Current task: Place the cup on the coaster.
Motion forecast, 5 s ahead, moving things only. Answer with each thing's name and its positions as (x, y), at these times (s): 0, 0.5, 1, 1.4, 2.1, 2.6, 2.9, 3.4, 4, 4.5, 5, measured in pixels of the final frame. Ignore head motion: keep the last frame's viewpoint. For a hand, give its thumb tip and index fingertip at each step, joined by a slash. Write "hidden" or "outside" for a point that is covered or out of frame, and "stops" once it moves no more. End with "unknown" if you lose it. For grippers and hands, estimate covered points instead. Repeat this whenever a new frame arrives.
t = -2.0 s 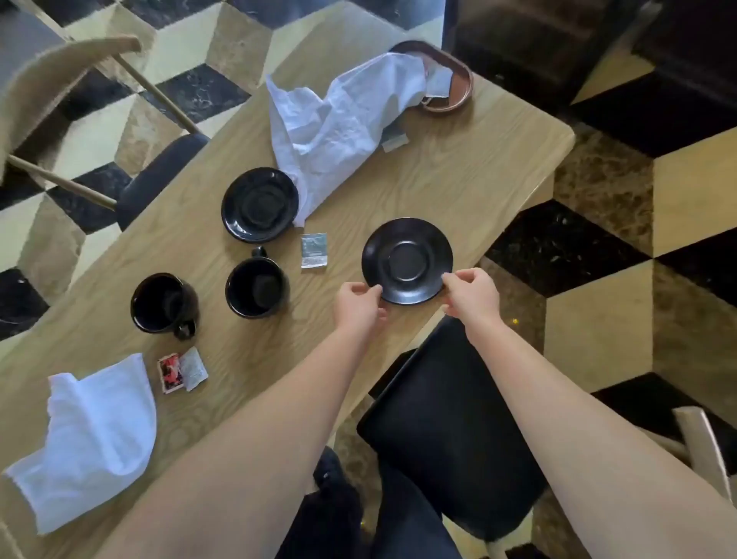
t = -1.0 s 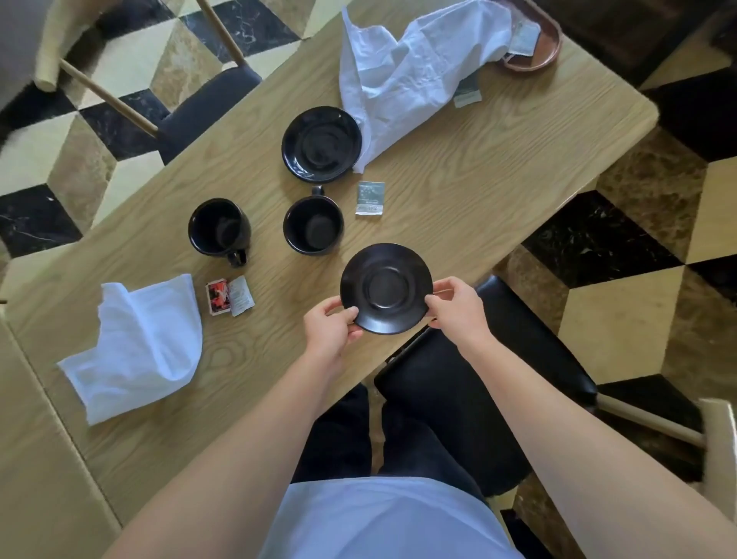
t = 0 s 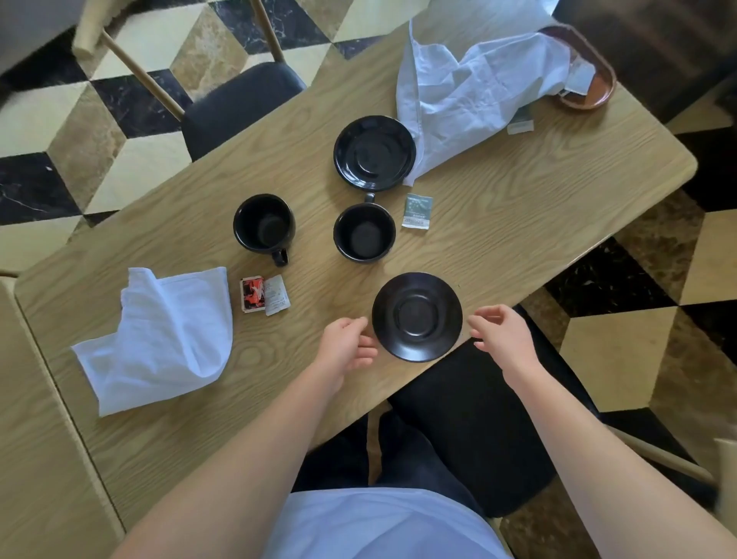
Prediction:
glossy black saucer: (374, 152) (374, 152) (369, 152) (287, 132) (276, 134) stops
black cup: (364, 232) (364, 232) (364, 232) (364, 232) (364, 232) (364, 232) (364, 232) (364, 232) (364, 233) (396, 272) (420, 320)
left hand: (363, 320)/(368, 327) (323, 166)/(323, 151) (337, 162)/(331, 156) (263, 156)/(251, 149) (255, 158)/(245, 158) (326, 234)/(315, 228) (345, 250)/(335, 256) (377, 344)/(382, 346) (358, 248)/(339, 244) (369, 277)/(367, 268) (394, 326)/(398, 321)
right hand: (469, 316)/(475, 311) (412, 170)/(417, 169) (401, 164)/(410, 177) (322, 139)/(331, 147) (310, 132)/(322, 139) (371, 194)/(388, 191) (378, 218)/(386, 225) (447, 296)/(442, 291) (371, 212)/(380, 195) (420, 280)/(430, 248) (442, 327)/(445, 294)

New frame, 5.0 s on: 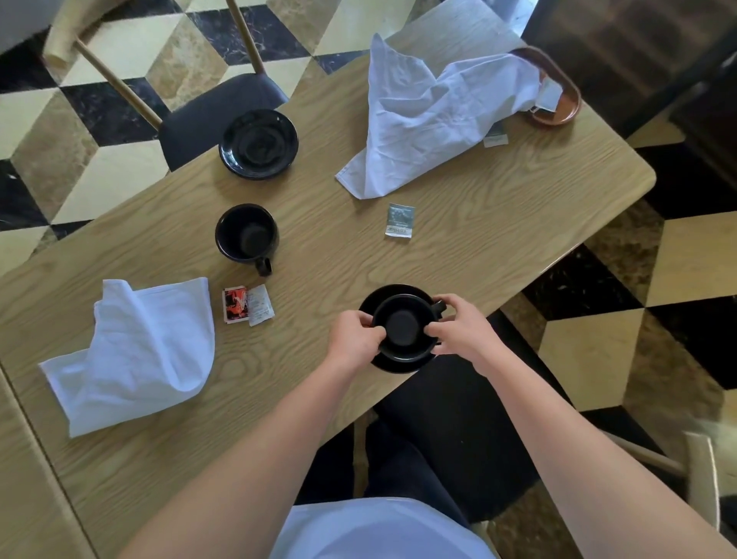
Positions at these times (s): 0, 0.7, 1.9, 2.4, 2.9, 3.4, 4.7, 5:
black cup: (246, 234) (246, 234) (246, 234) (244, 230) (238, 119) (250, 126) (248, 134) (248, 134)
left hand: (380, 333)/(383, 328) (374, 331)/(379, 326) (260, 269)/(260, 282) (255, 264)/(250, 273) (217, 138)/(215, 143) (230, 145)/(230, 149) (243, 275)/(243, 266) (238, 386)/(240, 377)
right hand: (426, 332)/(429, 300) (423, 331)/(425, 298) (307, 245)/(318, 241) (264, 222)/(258, 212) (267, 129)/(261, 130) (274, 131)/(271, 132) (269, 244)/(271, 241) (265, 358)/(262, 353)

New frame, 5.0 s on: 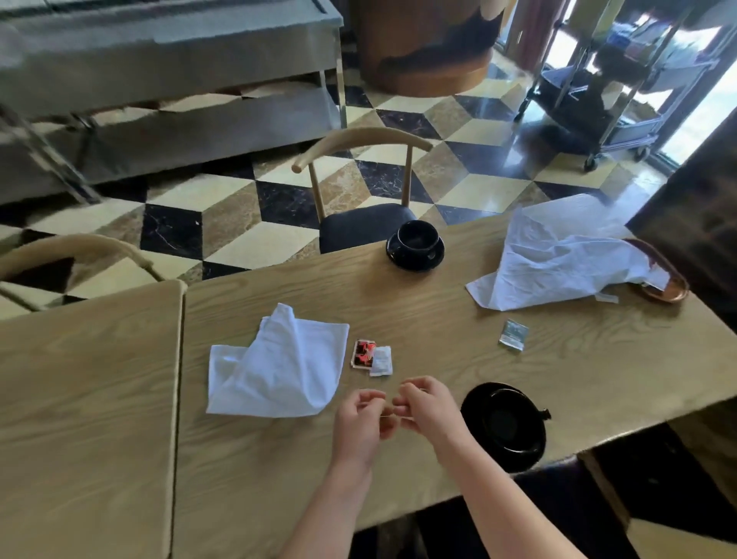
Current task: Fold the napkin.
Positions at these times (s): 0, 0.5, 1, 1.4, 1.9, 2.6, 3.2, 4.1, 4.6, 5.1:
white cloth napkin: (276, 365) (276, 365) (296, 365) (296, 365) (299, 389) (319, 369) (292, 361) (269, 343) (266, 314) (240, 237)
left hand: (380, 407)/(384, 400) (269, 473)/(275, 466) (242, 397)/(228, 386) (245, 380)/(234, 390) (261, 421)/(267, 418) (299, 432)/(288, 404) (216, 284)/(231, 286) (62, 260)/(80, 274) (69, 233)/(88, 231) (39, 210)/(50, 212)
right hand: (405, 394)/(400, 390) (355, 435)/(350, 437) (316, 419)/(324, 407) (303, 406)/(304, 404) (310, 410)/(317, 421) (328, 320)/(332, 344) (269, 316)/(274, 322) (327, 348)/(317, 329) (344, 229)/(338, 228) (338, 176)/(336, 183)

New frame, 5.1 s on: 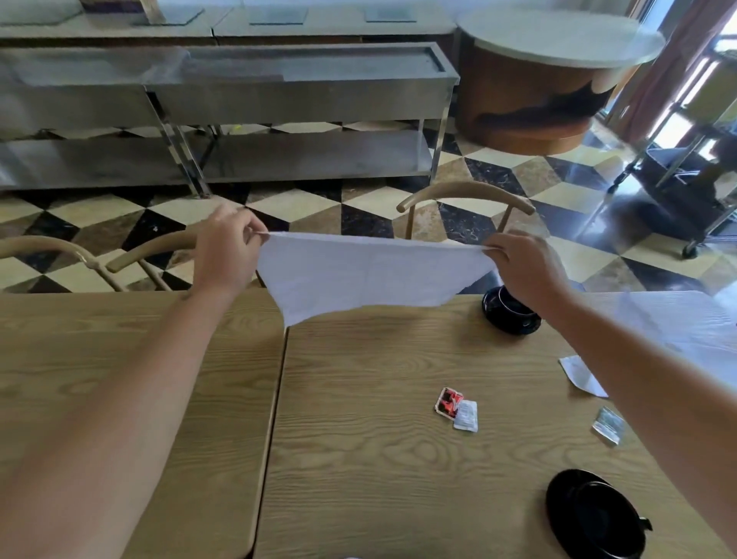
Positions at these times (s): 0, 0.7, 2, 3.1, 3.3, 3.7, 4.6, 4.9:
white cloth napkin: (368, 271) (379, 420) (378, 393) (376, 389) (376, 388) (377, 395) (357, 357) (359, 342)
left hand: (257, 232)/(262, 234) (276, 523)/(280, 521) (295, 358)/(296, 361) (299, 345)/(301, 346) (297, 346)/(294, 340) (432, 418)/(443, 437) (385, 368)/(388, 365) (345, 314)/(352, 314)
right hand: (493, 246)/(485, 251) (491, 501)/(489, 498) (472, 365)/(471, 368) (462, 356)/(459, 358) (462, 358)/(461, 353) (443, 359)/(445, 358) (411, 332)/(414, 333) (412, 299)/(406, 304)

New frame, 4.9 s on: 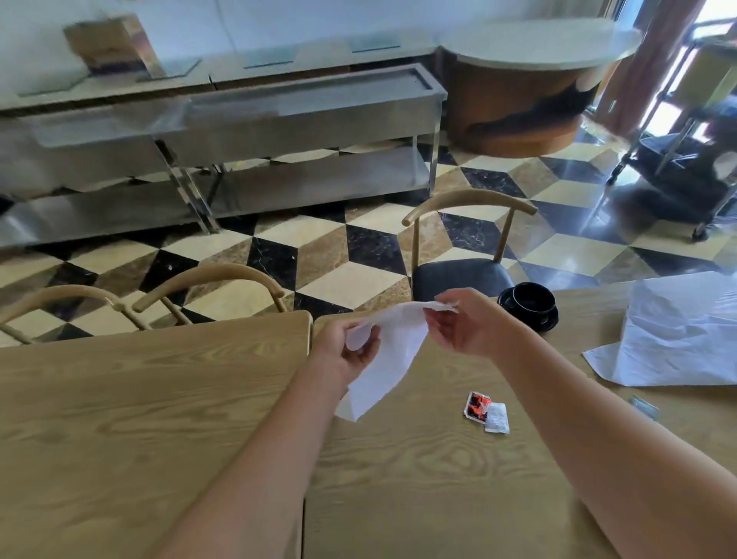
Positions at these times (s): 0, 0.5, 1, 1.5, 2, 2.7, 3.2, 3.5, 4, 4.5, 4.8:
white cloth napkin: (386, 352) (390, 343) (387, 344) (378, 264) (396, 382) (398, 400) (400, 376) (399, 380) stops
left hand: (369, 326)/(376, 326) (342, 296)/(350, 309) (339, 296)/(347, 297) (332, 232)/(336, 231) (367, 434)/(357, 433) (363, 439)/(372, 433) (360, 356)/(362, 359) (360, 355)/(364, 359) (364, 354)/(357, 354) (425, 416)/(430, 430) (438, 407)/(436, 413)
right hand: (431, 306)/(426, 311) (431, 297)/(427, 303) (420, 278)/(418, 291) (425, 224)/(424, 228) (457, 420)/(466, 419) (461, 433)/(457, 431) (436, 354)/(438, 357) (429, 349)/(432, 353) (427, 343)/(429, 334) (418, 348)/(416, 337) (424, 364)/(430, 361)

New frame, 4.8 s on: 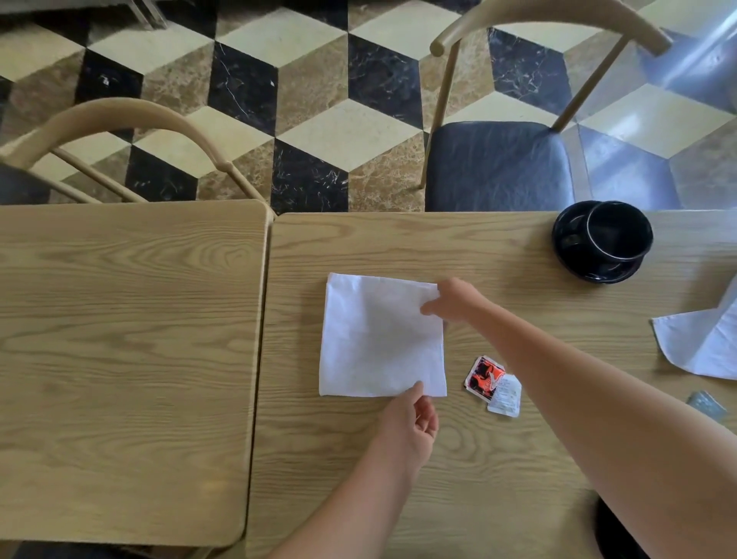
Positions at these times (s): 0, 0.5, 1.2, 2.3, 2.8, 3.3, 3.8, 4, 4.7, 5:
white cloth napkin: (382, 337) (362, 366) (357, 414) (380, 406) (392, 421) (389, 397) (388, 393) (388, 394) (385, 404) (383, 398)
left hand: (432, 386)/(429, 391) (364, 431)/(367, 421) (275, 385)/(279, 368) (312, 440)/(324, 435) (342, 416)/(339, 410) (337, 367)/(337, 376) (333, 358)/(330, 369) (334, 367)/(321, 377) (397, 415)/(399, 414) (373, 405)/(380, 395)
right hand: (424, 311)/(433, 305) (431, 358)/(428, 365) (434, 374)/(447, 389) (444, 441)/(457, 447) (451, 421)/(457, 436) (454, 379)/(455, 389) (450, 384)/(459, 396) (450, 381)/(460, 380) (406, 410)/(429, 398) (401, 410)/(410, 401)

